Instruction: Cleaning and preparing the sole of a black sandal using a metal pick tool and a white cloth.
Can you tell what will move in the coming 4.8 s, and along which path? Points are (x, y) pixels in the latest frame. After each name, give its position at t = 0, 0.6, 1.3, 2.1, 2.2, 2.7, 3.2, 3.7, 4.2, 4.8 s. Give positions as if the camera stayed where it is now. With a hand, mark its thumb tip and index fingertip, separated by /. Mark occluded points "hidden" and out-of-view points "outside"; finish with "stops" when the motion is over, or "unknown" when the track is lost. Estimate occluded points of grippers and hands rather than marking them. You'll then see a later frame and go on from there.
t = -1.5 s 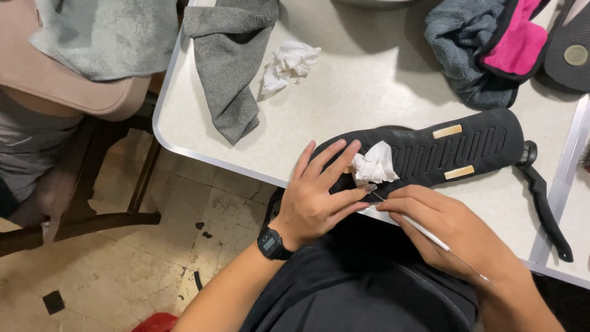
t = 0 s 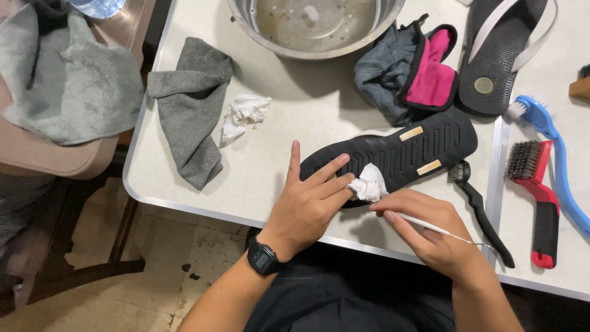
crumpled white tissue: (368, 184) (260, 112) (279, 159) (338, 162) (332, 160) (332, 159) (333, 166) (339, 180) (337, 176) (293, 145)
metal pick tool: (426, 225) (476, 225) (466, 225) (439, 229) (417, 222) (367, 200) (360, 218) (375, 235) (422, 253) (445, 228)
left hand: (340, 189)/(348, 196) (265, 140)/(247, 128) (263, 169)/(266, 160) (329, 170)/(319, 177) (325, 166)/(318, 176) (325, 165)/(313, 172) (322, 175)/(314, 183) (326, 191)/(315, 196) (321, 184)/(310, 193) (279, 163)/(272, 170)
right hand: (386, 213)/(374, 210) (447, 221)/(431, 215) (432, 217)/(419, 211) (405, 214)/(390, 212) (383, 204)/(374, 198) (346, 174)/(340, 175) (341, 200)/(340, 197) (348, 215)/(345, 209) (390, 225)/(384, 220) (422, 211)/(413, 210)

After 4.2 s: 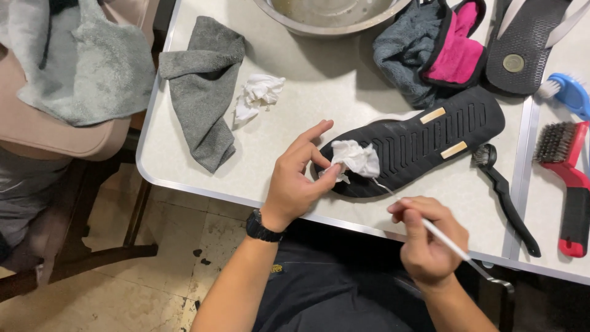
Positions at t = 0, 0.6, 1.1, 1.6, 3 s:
crumpled white tissue: (355, 159) (308, 127) (330, 137) stops
metal pick tool: (444, 239) (467, 213) (444, 198) (440, 178) (461, 184)
left hand: (338, 166)/(326, 175) (294, 145)/(286, 153) (313, 149)/(301, 156) (313, 151)/(301, 157) (315, 148)/(306, 148)
right hand: (410, 210)/(403, 204) (443, 196)/(433, 195) (410, 174)/(403, 174) (409, 158)/(399, 158) (429, 165)/(417, 164)

